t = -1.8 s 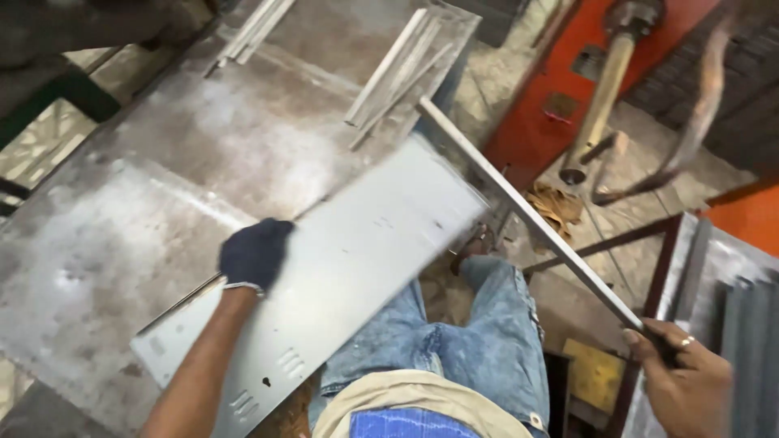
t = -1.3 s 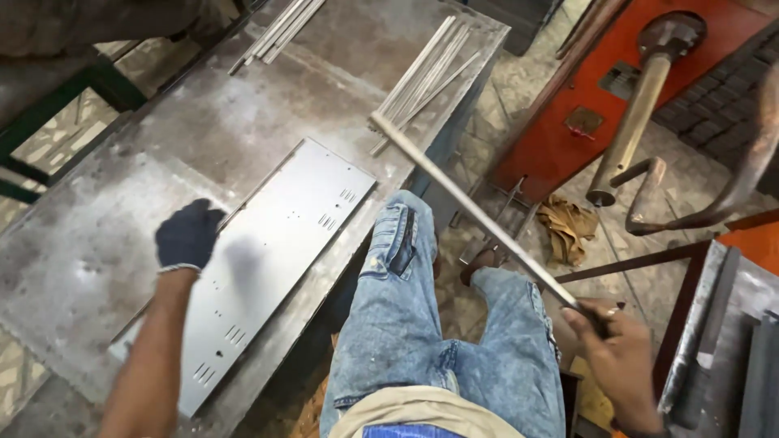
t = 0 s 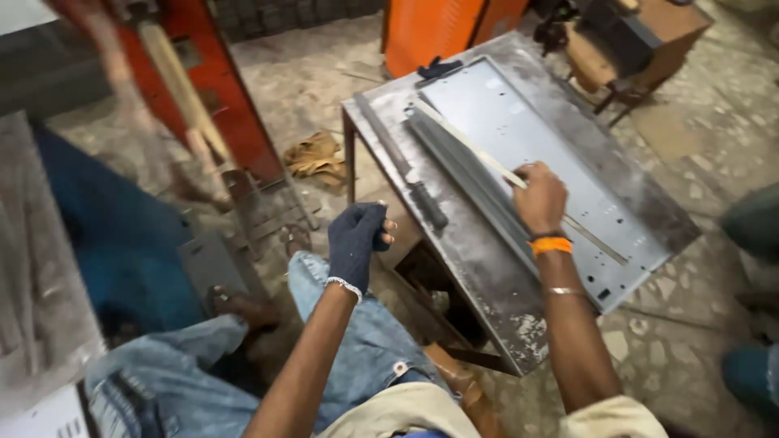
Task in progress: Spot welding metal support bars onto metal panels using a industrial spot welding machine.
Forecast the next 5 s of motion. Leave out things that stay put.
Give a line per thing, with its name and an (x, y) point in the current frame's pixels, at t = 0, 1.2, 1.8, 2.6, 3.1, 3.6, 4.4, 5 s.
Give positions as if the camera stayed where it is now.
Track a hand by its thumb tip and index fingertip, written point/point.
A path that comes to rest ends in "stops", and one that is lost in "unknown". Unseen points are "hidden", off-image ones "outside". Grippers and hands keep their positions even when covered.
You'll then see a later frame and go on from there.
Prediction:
long metal guide bar: (517, 181) (393, 285) (260, 301) (226, 283) (371, 222) (320, 66) (177, 135) (211, 89)
grey vented metal panel: (548, 176) (330, 122) (246, 202) (191, 201) (139, 246) (226, 197) (185, 193) (239, 180)
left hand: (377, 208)/(383, 212) (360, 172)/(404, 170) (267, 228)/(307, 207) (95, 299)/(142, 244) outside (78, 308)/(140, 270) (174, 275)/(184, 256) (162, 292)/(150, 283)
right hand: (503, 182)/(513, 177) (440, 243)/(442, 229) (246, 289)/(238, 284) (267, 220)/(266, 219) (374, 187)/(378, 187) (344, 93)/(349, 96) (204, 118)/(207, 93) (243, 79)/(244, 79)

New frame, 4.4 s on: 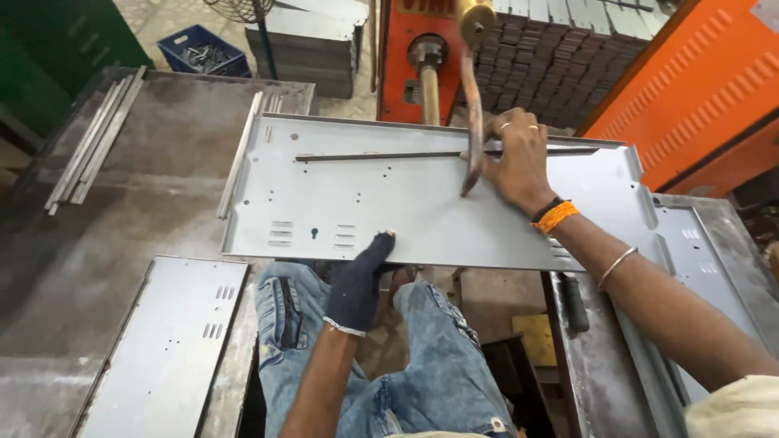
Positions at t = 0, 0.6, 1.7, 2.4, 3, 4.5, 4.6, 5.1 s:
long metal guide bar: (448, 155) (473, 135) (460, 137) (456, 133) (449, 132) (448, 135) (451, 137) (437, 138)
grey vented metal panel: (432, 195) (441, 203) (441, 208) (437, 205) (438, 201) (432, 207) (430, 210) (427, 216)
thin metal support bar: hidden hidden (264, 179) (456, 142) (450, 140) (448, 143) (451, 144) (436, 146)
left hand: (383, 244)/(392, 235) (320, 248)/(316, 236) (73, 224)/(81, 223) (329, 135)/(320, 125) (298, 131)/(298, 125) (313, 136)/(316, 126) (312, 136)/(316, 125) (302, 137)/(310, 126)
right hand: (474, 153)/(490, 139) (503, 140)/(501, 139) (489, 139)/(492, 140) (475, 147)/(481, 140) (483, 139)/(482, 131) (473, 142)/(484, 145) (482, 142)/(484, 136) (580, 151)/(580, 146)

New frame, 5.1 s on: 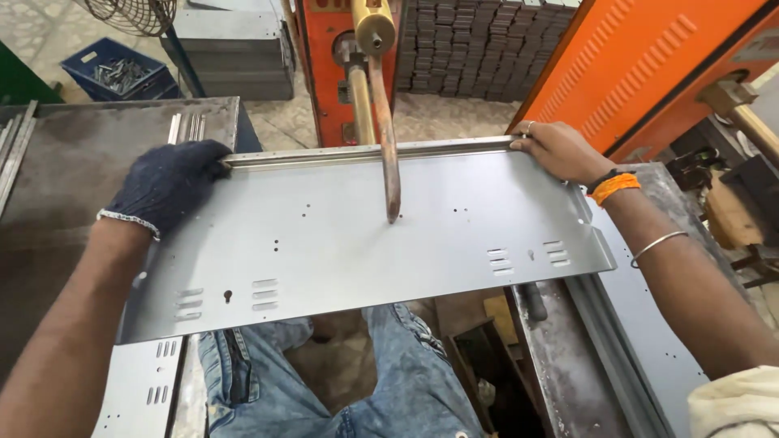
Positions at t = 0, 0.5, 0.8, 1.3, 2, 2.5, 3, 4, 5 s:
long metal guide bar: (368, 150) (370, 157) (381, 188) (392, 206) (455, 188) (465, 190) (484, 194) (480, 198) (327, 195)
grey vented metal panel: (371, 234) (371, 238) (384, 275) (396, 297) (454, 274) (465, 277) (492, 277) (485, 281) (326, 281)
thin metal support bar: (368, 158) (371, 164) (382, 198) (393, 213) (455, 197) (466, 200) (485, 204) (481, 206) (333, 203)
left hand: (215, 172)/(223, 157) (214, 185)/(219, 172) (222, 216)/(225, 204) (225, 237)/(230, 224) (291, 214)/(297, 202) (308, 213)/(312, 202) (330, 207)/(319, 209) (317, 183)/(309, 180) (331, 211)/(315, 204)
right hand: (516, 142)/(516, 135) (520, 147)/(519, 147) (538, 179)/(539, 176) (546, 194)/(541, 187) (494, 189)/(505, 184) (509, 195)/(522, 194) (528, 198)/(538, 192) (530, 204)/(537, 198) (442, 187)/(452, 188)

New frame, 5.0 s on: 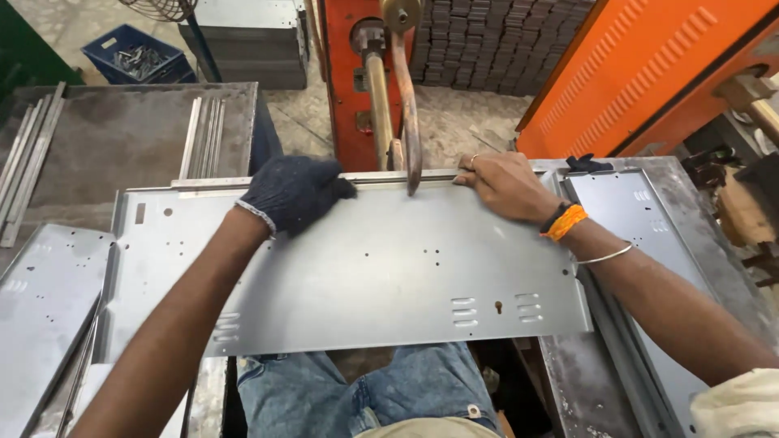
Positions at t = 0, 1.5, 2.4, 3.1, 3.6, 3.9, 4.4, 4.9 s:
long metal guide bar: (347, 176) (264, 204) (247, 218) (318, 300) (315, 303) (316, 308) (456, 299) (316, 283)
grey vented metal panel: (341, 262) (253, 304) (242, 320) (301, 393) (300, 396) (301, 398) (244, 425) outside
thin metal support bar: (353, 185) (270, 213) (251, 225) hidden hidden hidden hidden hidden
left hand: (350, 192)/(335, 184) (255, 215)/(252, 215) (237, 233)/(233, 235) (318, 317)/(303, 305) (320, 341)/(302, 297) (319, 345)/(305, 305) (243, 343)/(221, 350) outside
right hand: (462, 176)/(472, 177) (449, 189)/(445, 187) (447, 187)/(441, 172) (437, 306)/(429, 278) (398, 313)/(393, 280) (378, 313)/(392, 286) (505, 331)/(512, 320) (391, 319)/(397, 311)

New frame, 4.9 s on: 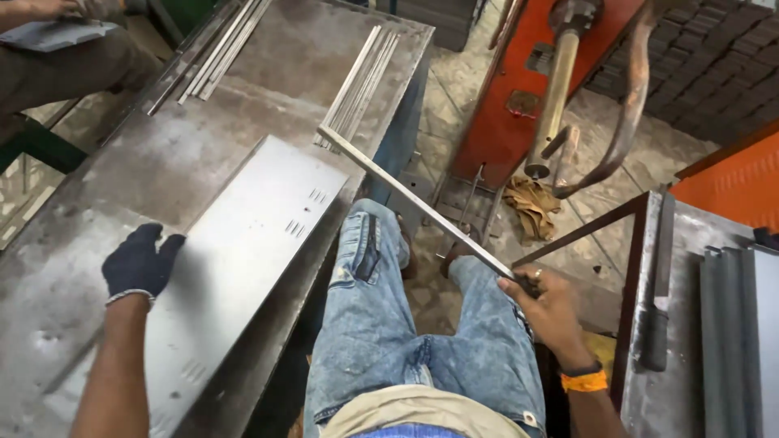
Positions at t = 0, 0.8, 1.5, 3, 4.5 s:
long metal guide bar: (444, 224) (565, 297) (757, 404) outside (604, 114)
grey vented metal panel: (207, 286) (271, 223) stops
grey vented metal panel: (764, 341) (764, 341) outside (673, 228) (559, 180)
left hand: (183, 233)/(167, 232) (529, 241)/(533, 254) (666, 343)/(663, 353) (699, 296)/(723, 273) (566, 296)/(586, 283)
right hand: (503, 285)/(510, 281) (562, 312)/(580, 311) (745, 399)/(762, 399) outside (638, 124)/(645, 123)

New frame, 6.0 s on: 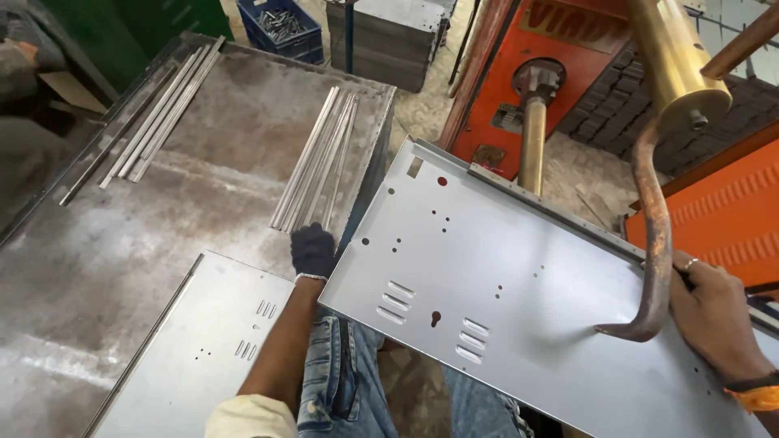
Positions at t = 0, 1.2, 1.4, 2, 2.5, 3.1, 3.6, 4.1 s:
long metal guide bar: (615, 241) (623, 228) (620, 229) (638, 239) (633, 238) (611, 234) (613, 234) (579, 221)
grey vented metal panel: (536, 292) (561, 294) (553, 292) (568, 314) (569, 314) (577, 316) (574, 315) (554, 314)
thin metal support bar: hidden (353, 230) (370, 254) (634, 250) (630, 247) (609, 244) (612, 242) (576, 229)
left hand: (323, 239)/(320, 240) (144, 253)/(167, 237) (159, 251)/(181, 235) (472, 209)/(466, 193) (423, 189)/(426, 176) (416, 178)/(432, 166) (443, 192)/(445, 179) (421, 189)/(427, 178)
right hand: (668, 273)/(663, 258) (649, 239)/(640, 237) (646, 238)/(639, 234) (635, 238)/(628, 231) (644, 248)/(635, 231) (631, 242)/(626, 229) (629, 241)/(623, 228) (750, 278)/(746, 262)

